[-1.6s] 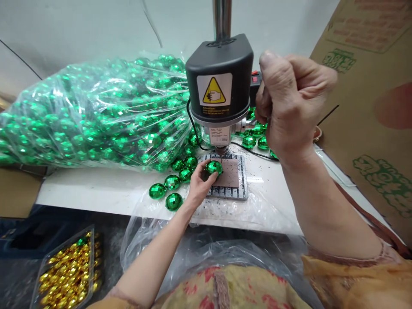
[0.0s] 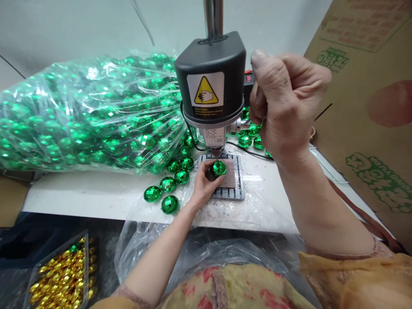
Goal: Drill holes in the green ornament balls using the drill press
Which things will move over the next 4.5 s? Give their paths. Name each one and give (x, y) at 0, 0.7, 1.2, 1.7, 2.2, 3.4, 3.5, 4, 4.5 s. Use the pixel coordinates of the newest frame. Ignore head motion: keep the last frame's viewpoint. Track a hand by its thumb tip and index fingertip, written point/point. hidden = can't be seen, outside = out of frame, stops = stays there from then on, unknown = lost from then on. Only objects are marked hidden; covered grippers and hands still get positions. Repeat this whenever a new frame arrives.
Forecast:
drill press feed lever: (253, 116) (243, 129) (245, 133) (245, 124) (247, 125) (251, 123) (250, 123) (249, 125) (245, 130)
green ornament ball: (219, 169) (217, 169) (216, 168) (214, 171) (216, 243) (217, 240) stops
green ornament ball: (170, 204) (170, 204) (170, 204) (170, 204) (170, 204) (213, 167) (215, 169) stops
left hand: (225, 175)/(216, 162) (225, 176)/(216, 162) (224, 176)/(216, 163) (223, 175)/(212, 165) (217, 243)/(218, 229) (219, 172)/(212, 160) (221, 174)/(213, 160) (225, 174)/(218, 160) (225, 175)/(218, 160)
right hand: (254, 50)/(264, 101) (252, 125)/(259, 161) (244, 146)/(267, 168) (256, 93)/(256, 136) (258, 84)/(260, 131) (256, 83)/(264, 130) (256, 84)/(264, 130) (255, 98)/(259, 140) (253, 125)/(258, 159)

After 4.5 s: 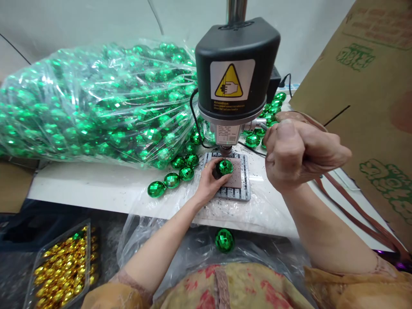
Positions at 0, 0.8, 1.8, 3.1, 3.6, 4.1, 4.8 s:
drill press feed lever: (267, 129) (264, 133) (271, 126) (277, 118) (276, 119) (273, 120) (263, 130)
green ornament ball: (225, 167) (224, 169) (220, 243) hidden hidden hidden hidden
green ornament ball: (187, 173) (187, 173) (187, 173) (221, 168) (222, 167) (226, 167) (225, 168)
left hand: (231, 174)/(224, 159) (232, 174)/(224, 160) (224, 255)/(222, 229) (225, 175)/(220, 159) (228, 172)/(221, 159) (231, 175)/(224, 159) (231, 175)/(224, 159)
right hand: (280, 123)/(277, 161) (262, 150)/(285, 175) (295, 75)/(293, 126) (292, 77)/(296, 130) (293, 76)/(293, 130) (289, 84)/(291, 137) (270, 144)/(285, 169)

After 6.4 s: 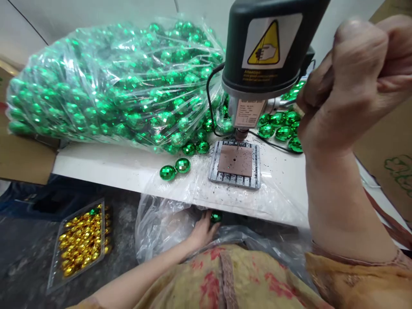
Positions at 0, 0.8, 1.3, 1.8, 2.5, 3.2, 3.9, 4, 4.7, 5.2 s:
drill press feed lever: (304, 96) (306, 97) (308, 98) (308, 94) (313, 94) (312, 93) (295, 104) (294, 104) (288, 111) (304, 93)
green ornament ball: (183, 166) (183, 166) (183, 166) (197, 162) (230, 151) (236, 154) (236, 154) (236, 154) (236, 154) (232, 157)

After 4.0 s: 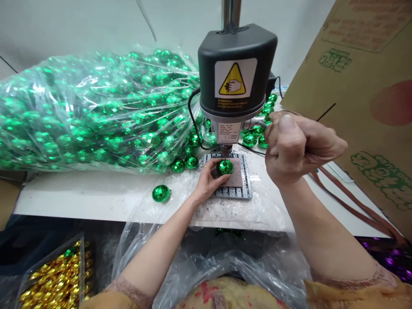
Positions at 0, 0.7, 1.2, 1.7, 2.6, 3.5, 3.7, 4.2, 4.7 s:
drill press feed lever: (267, 124) (264, 129) (273, 116) (274, 116) (277, 115) (270, 124) (268, 125) (265, 129) (270, 125)
green ornament ball: (225, 167) (225, 167) (222, 171) (216, 238) hidden hidden hidden hidden hidden
green ornament ball: (191, 162) (191, 162) (191, 162) (191, 162) (221, 164) (226, 167) stops
left hand: (231, 174)/(225, 161) (231, 174)/(224, 160) (227, 175)/(218, 164) (211, 198)/(213, 188) (223, 168)/(217, 160) (231, 174)/(224, 160) stops
right hand: (283, 119)/(277, 153) (273, 144)/(289, 167) (289, 68)/(291, 118) (293, 69)/(294, 119) (291, 69)/(291, 120) (288, 114)/(282, 152) (286, 119)/(279, 154) (274, 137)/(288, 164) (279, 117)/(281, 152)

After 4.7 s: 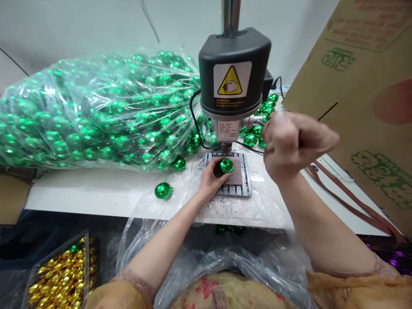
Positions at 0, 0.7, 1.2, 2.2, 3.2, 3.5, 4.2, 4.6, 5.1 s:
drill press feed lever: (266, 124) (269, 118) (271, 116) (276, 115) (264, 123) (264, 125) (266, 123) (272, 119) (269, 118)
green ornament ball: (164, 191) (164, 191) (212, 172) (228, 165) (227, 165) (227, 165) (226, 165) (233, 232) hidden
left hand: (231, 172)/(225, 159) (169, 193)/(168, 182) (216, 178)/(214, 160) (232, 170)/(225, 158) (232, 170)/(225, 159) (232, 170)/(225, 159) (231, 170)/(225, 159) (242, 242)/(236, 223) (180, 170)/(186, 159)
right hand: (273, 116)/(277, 149) (284, 76)/(283, 120) (286, 76)/(282, 121) (287, 65)/(285, 119) (279, 119)/(277, 150) (274, 128)/(285, 157) (274, 121)/(276, 154) (282, 75)/(286, 122) (286, 78)/(284, 122)

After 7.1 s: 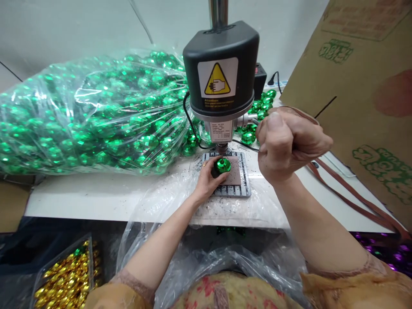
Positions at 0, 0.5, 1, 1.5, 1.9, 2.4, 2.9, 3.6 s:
drill press feed lever: (258, 123) (257, 126) (257, 125) (263, 117) (261, 116) (261, 115) (265, 117) (267, 116)
green ornament ball: (223, 166) (223, 166) (223, 165) (228, 248) hidden hidden hidden hidden
green ornament ball: (192, 140) (192, 140) (192, 140) (192, 140) (192, 140) (195, 143) (211, 164) (224, 163)
left hand: (228, 171)/(222, 156) (228, 172)/(222, 157) (228, 171)/(222, 156) (240, 269)/(234, 238) (194, 154)/(193, 143) (197, 149)/(195, 136) (213, 165)/(208, 154) (225, 169)/(218, 155)
right hand: (274, 116)/(275, 151) (264, 132)/(280, 158) (263, 130)/(271, 159) (276, 82)/(280, 128) (274, 81)/(275, 129) (277, 80)/(277, 130) stops

